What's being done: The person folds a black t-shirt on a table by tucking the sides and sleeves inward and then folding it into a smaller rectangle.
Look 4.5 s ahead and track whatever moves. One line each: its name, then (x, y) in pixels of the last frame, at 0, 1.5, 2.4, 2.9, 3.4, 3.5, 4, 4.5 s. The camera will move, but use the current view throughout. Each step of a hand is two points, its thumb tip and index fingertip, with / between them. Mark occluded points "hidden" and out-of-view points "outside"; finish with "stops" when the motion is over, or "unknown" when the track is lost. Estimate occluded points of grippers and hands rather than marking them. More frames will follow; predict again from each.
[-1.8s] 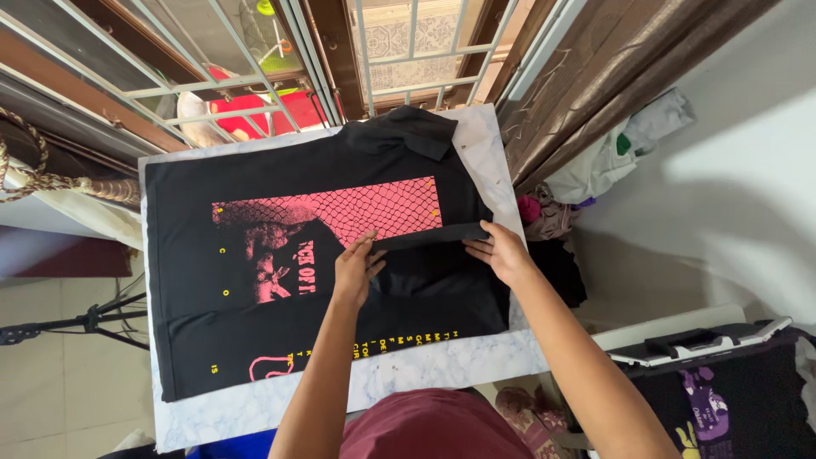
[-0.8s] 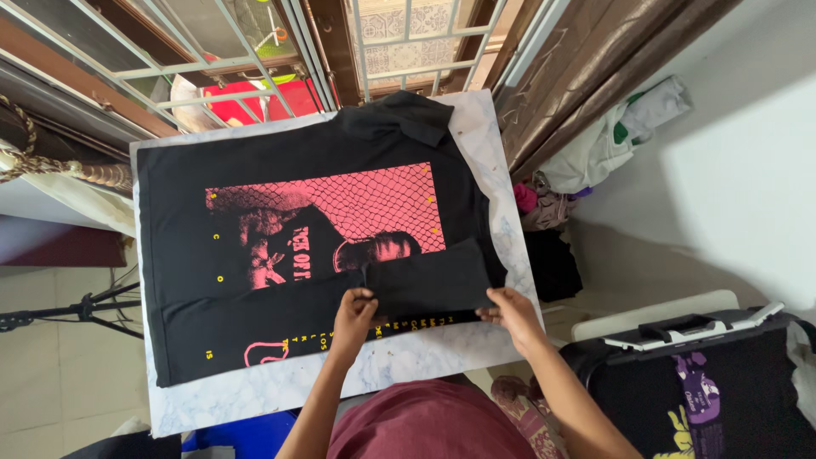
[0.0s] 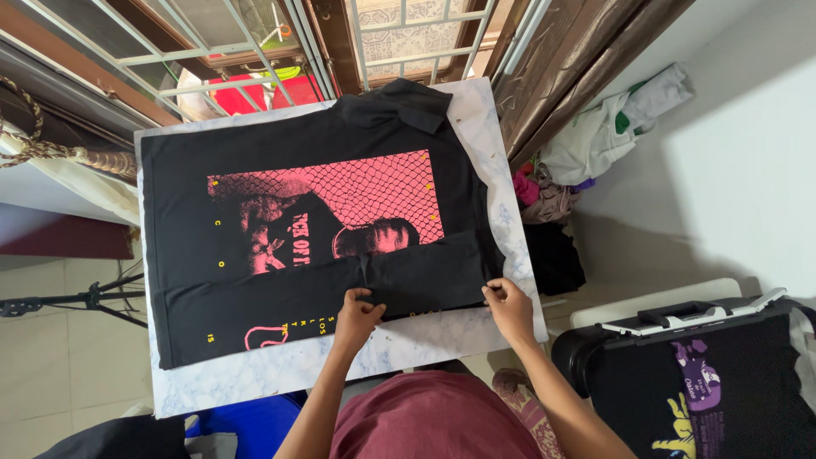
left hand: (383, 306)/(367, 295) (461, 232)/(457, 223) (378, 292)/(370, 302) (356, 263)/(364, 247) (357, 263)/(354, 255) (359, 263)/(355, 255) (368, 255)/(360, 256) (382, 271)/(369, 258)
right hand: (483, 289)/(486, 288) (497, 292)/(502, 293) (484, 288)/(490, 294) (451, 275)/(459, 260) (424, 289)/(438, 254) (423, 290)/(439, 254) (423, 288)/(437, 253) (444, 235)/(441, 222)

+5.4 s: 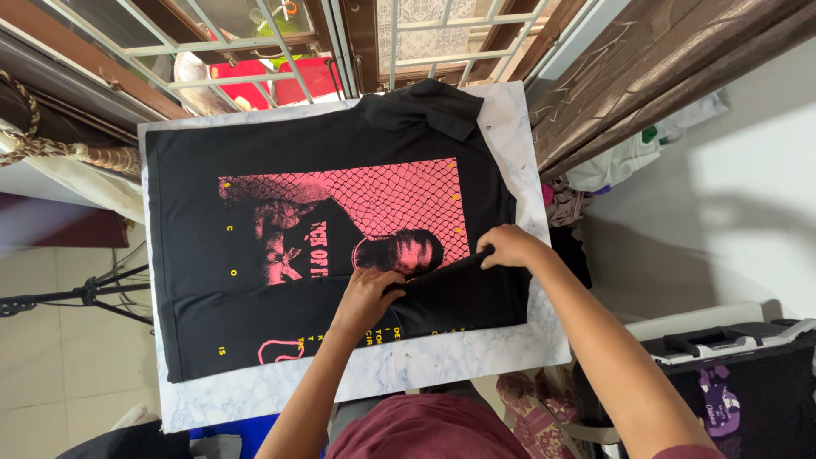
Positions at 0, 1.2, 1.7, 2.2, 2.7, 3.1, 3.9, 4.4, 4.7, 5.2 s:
left hand: (403, 292)/(400, 281) (369, 266)/(380, 276) (380, 266)/(378, 273) (400, 301)/(391, 309) (403, 310)/(386, 299) (396, 293)/(389, 280) (412, 284)/(408, 271) (402, 282)/(400, 265) (410, 282)/(406, 258) (416, 313)/(408, 270)
right hand: (486, 270)/(484, 257) (449, 301)/(453, 270) (448, 301)/(452, 270) (455, 301)/(464, 272) (467, 303)/(478, 275) (467, 303)/(477, 275) (426, 289)/(431, 265) (490, 261)/(495, 247) (505, 235)/(509, 233) (417, 309)/(417, 273)

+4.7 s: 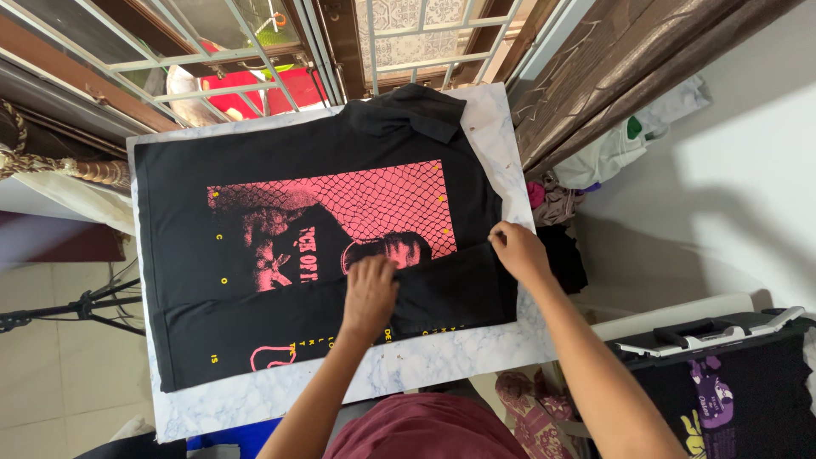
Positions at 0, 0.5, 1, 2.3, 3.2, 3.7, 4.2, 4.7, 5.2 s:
left hand: (398, 286)/(393, 262) (406, 316)/(396, 273) (405, 321)/(395, 274) (380, 271)/(360, 265) (387, 284)/(383, 267) (419, 319)/(396, 277) (422, 324)/(396, 275) (311, 346)/(281, 324) (259, 363)/(215, 356)
right hand: (491, 236)/(495, 234) (407, 312)/(405, 277) (481, 269)/(499, 235) (438, 305)/(446, 269) (437, 304)/(444, 269) (433, 305)/(432, 269) (456, 302)/(469, 267) (462, 317)/(470, 287) (437, 324)/(456, 288)

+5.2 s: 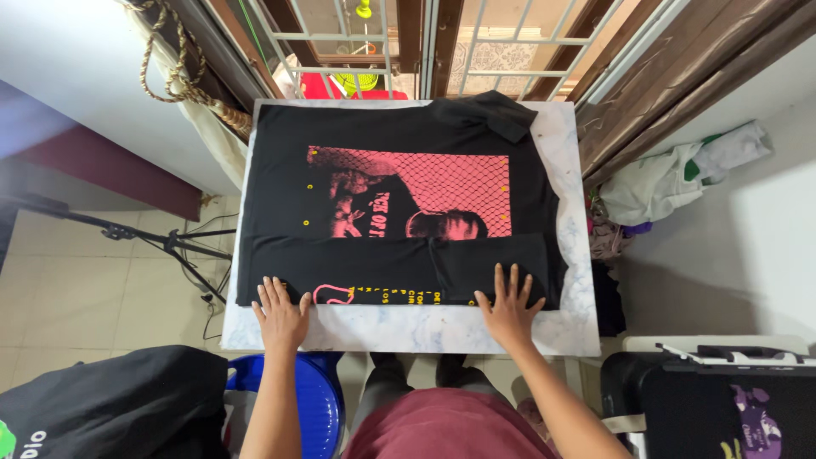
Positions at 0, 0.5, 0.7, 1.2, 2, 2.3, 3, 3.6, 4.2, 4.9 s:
black t-shirt with pink print: (403, 207) (398, 208) (397, 211) (401, 211) (397, 186) (398, 187) (389, 193) (387, 238) stops
left hand: (309, 295)/(273, 279) (297, 308)/(255, 286) (291, 309)/(254, 288) (283, 283)/(263, 293) (290, 120)/(296, 95) (291, 111)/(292, 90) (252, 128)/(259, 120) (250, 223)/(262, 210) (254, 230)/(261, 218) (244, 228)/(251, 223)
right hand: (477, 296)/(501, 267) (474, 304)/(499, 273) (474, 307)/(499, 277) (479, 303)/(502, 275) (491, 119)/(495, 92) (493, 127)/(494, 109) (516, 136)/(508, 124) (513, 252)/(505, 236) (430, 232)/(421, 219) (452, 246)/(431, 231)

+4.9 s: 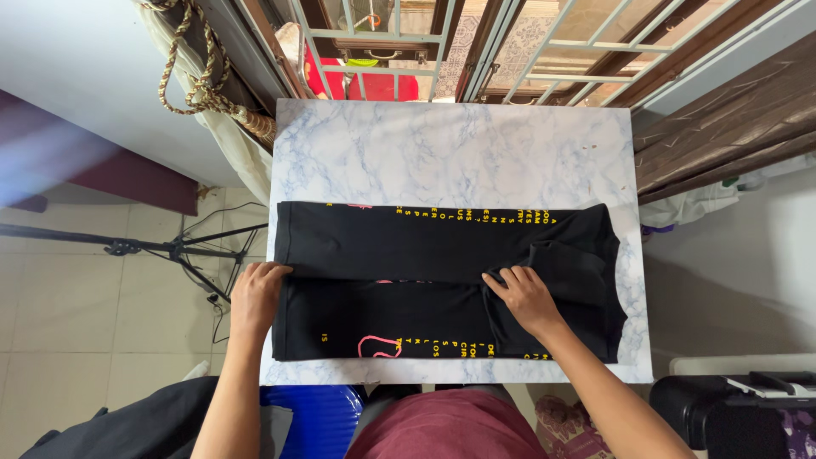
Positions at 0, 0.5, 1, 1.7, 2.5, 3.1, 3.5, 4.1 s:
left hand: (281, 275)/(287, 269) (295, 271)/(296, 261) (420, 244)/(408, 209) (324, 226)/(280, 206) (318, 223)/(297, 196) (353, 258)/(334, 230) (346, 277)/(313, 252) (483, 301)/(482, 274)
right hand: (510, 290)/(487, 273) (493, 287)/(486, 268) (428, 270)/(435, 221) (423, 275)/(436, 221) (422, 275)/(436, 222) (421, 276)/(435, 223) (431, 276)/(438, 239) (565, 312)/(570, 297)

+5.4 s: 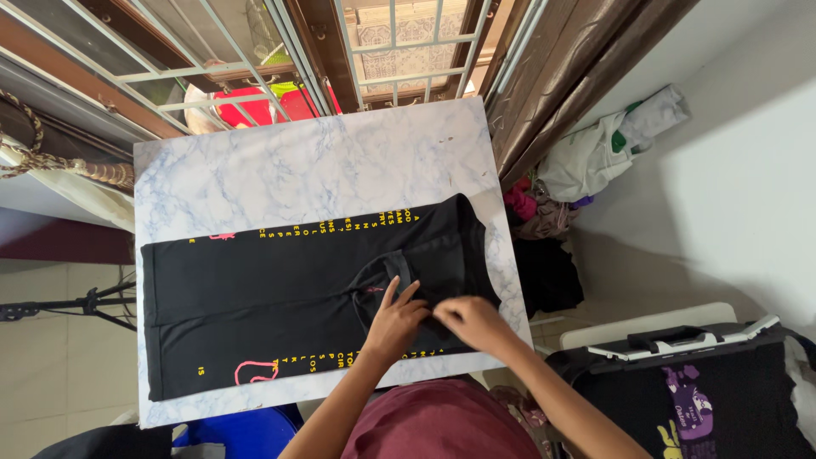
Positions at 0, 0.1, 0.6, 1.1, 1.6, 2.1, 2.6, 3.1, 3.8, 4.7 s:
left hand: (420, 323)/(426, 314) (416, 319)/(425, 308) (419, 281)/(421, 269) (391, 274)/(375, 230) (378, 249)/(374, 242) (353, 272)/(352, 268) (365, 297)/(363, 283) (349, 300)/(369, 294) (352, 249)/(358, 217) (352, 247)/(344, 213)
right hand: (438, 317)/(439, 312) (458, 282)/(458, 283) (445, 272)/(436, 235) (444, 267)/(453, 263) (444, 255)/(442, 242) (449, 296)/(445, 286) (460, 303)/(453, 291) (483, 291)/(472, 288) (463, 198)/(469, 204) (375, 240)/(373, 213)

